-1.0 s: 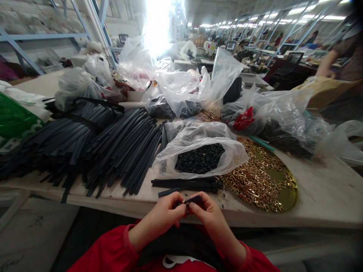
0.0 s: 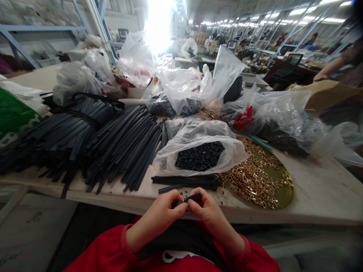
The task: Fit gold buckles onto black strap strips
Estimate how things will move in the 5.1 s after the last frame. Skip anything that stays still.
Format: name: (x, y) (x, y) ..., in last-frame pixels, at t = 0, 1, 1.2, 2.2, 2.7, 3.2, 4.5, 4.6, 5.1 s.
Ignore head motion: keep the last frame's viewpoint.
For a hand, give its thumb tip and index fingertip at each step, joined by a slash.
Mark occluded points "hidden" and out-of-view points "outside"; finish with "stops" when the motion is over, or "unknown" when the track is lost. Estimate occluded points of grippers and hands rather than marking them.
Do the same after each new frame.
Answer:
black strap strip: (190, 198) (181, 180) (183, 175) (180, 191) (180, 195) (177, 204) (188, 209) (187, 211) (189, 224)
gold buckle: (186, 199) hidden hidden (186, 195) (185, 194) (184, 202) (199, 203) (199, 204) hidden
small black keeper loop: hidden (205, 159) (198, 167) (187, 186) (189, 196) hidden (188, 208) (187, 210) (189, 220)
left hand: (187, 204)/(182, 208) (186, 180)/(187, 184) (186, 176)/(188, 180) (185, 191)/(188, 192) (182, 196)/(182, 186) (184, 205)/(182, 203) (191, 210)/(189, 209) (191, 212)/(189, 210) (191, 224)/(188, 236)
right hand: (187, 201)/(192, 201) (205, 161)/(204, 161) (198, 167)/(199, 166) (188, 187)/(189, 185) (193, 189)/(187, 193) (187, 206)/(191, 206) (189, 203)/(192, 206) (189, 208)/(191, 209) (195, 219)/(193, 222)

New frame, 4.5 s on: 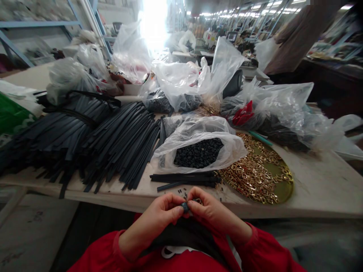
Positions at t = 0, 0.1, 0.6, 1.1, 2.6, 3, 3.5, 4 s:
black strap strip: (185, 208) (184, 210) (186, 222) (187, 222) (180, 179) (180, 182) hidden hidden
black strap strip: hidden hidden hidden hidden hidden (150, 151) (184, 191) (175, 184)
small black keeper loop: (185, 206) (184, 208) (186, 219) hidden hidden hidden hidden hidden
left hand: (188, 209)/(186, 208) (187, 211)/(186, 209) (187, 222)/(185, 235) (185, 224)/(182, 235) (151, 151)/(148, 150) (146, 151)/(145, 153) (181, 192)/(185, 193) (181, 175)/(183, 176)
right hand: (185, 202)/(188, 204) (186, 206)/(188, 207) (191, 218)/(190, 220) (192, 218)/(187, 218) (205, 177)/(206, 172) (201, 183)/(201, 177) (191, 174)/(189, 173) (204, 156)/(204, 157)

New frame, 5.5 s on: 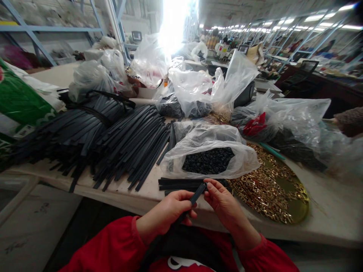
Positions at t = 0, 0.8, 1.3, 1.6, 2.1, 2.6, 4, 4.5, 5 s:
black strap strip: (190, 204) (192, 199) (194, 202) (203, 199) (201, 198) (204, 191) (200, 195) (193, 212) (197, 208)
small black keeper loop: (205, 185) (193, 197) (197, 201) (203, 201) hidden hidden hidden hidden hidden
left hand: (195, 207)/(201, 199) (194, 202)/(194, 213) (197, 206)/(196, 205) (204, 201)/(201, 198) (204, 200)/(202, 206) (214, 197)/(206, 205) (205, 200)/(202, 207) (202, 213)/(203, 222) (200, 214)/(199, 224)
right hand: (209, 184)/(206, 181) (196, 200)/(194, 196) (200, 201)/(199, 200) (212, 199)/(207, 198) (254, 183)/(253, 183) (214, 204)/(210, 207) (209, 202)/(209, 201) (207, 206)/(206, 204) (205, 205)/(203, 206)

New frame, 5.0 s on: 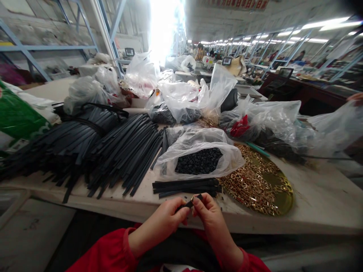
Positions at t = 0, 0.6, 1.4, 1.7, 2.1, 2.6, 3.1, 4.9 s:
black strap strip: (186, 206) (191, 202) hidden hidden hidden (166, 214) (164, 194) (215, 249)
short black strap piece: (323, 158) (323, 158) (323, 158) (319, 162) (260, 111) hidden hidden hidden
left hand: (189, 210)/(188, 219) (192, 204)/(188, 211) unknown
right hand: (194, 201)/(193, 203) (192, 200)/(191, 207) (269, 168)/(262, 166) (283, 163)/(286, 164) (242, 135)/(243, 143) (184, 151)/(186, 156) (189, 167)/(188, 168) (222, 253)/(216, 252)

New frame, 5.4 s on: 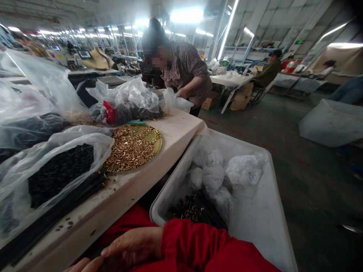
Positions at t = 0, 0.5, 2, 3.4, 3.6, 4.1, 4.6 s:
black strap strip: (105, 262) (62, 237) (19, 258) (28, 261) (25, 262) (34, 264) (43, 268)
small black keeper loop: hidden (72, 233) (21, 255) (31, 258) (27, 259) (41, 257) (46, 264)
right hand: (98, 262)/(101, 265) (75, 230)/(81, 233) (25, 242)/(28, 253) (28, 248)/(49, 248) (24, 252)/(47, 249) (37, 263)/(52, 258) (47, 265)/(55, 263)

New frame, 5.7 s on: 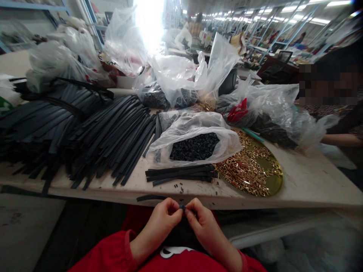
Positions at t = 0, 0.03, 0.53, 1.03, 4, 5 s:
black strap strip: (180, 208) (181, 208) (179, 213) (180, 219) hidden hidden
black strap strip: hidden hidden hidden hidden (131, 159) (172, 172)
left hand: (181, 211)/(179, 214) (181, 211)/(179, 214) (179, 219)/(182, 214) (178, 220)/(178, 226) (142, 142)/(139, 142) (173, 178)/(179, 177)
right hand: (187, 211)/(187, 215) (187, 212)/(187, 216) (188, 213)/(186, 208) (188, 216)/(181, 203) unknown

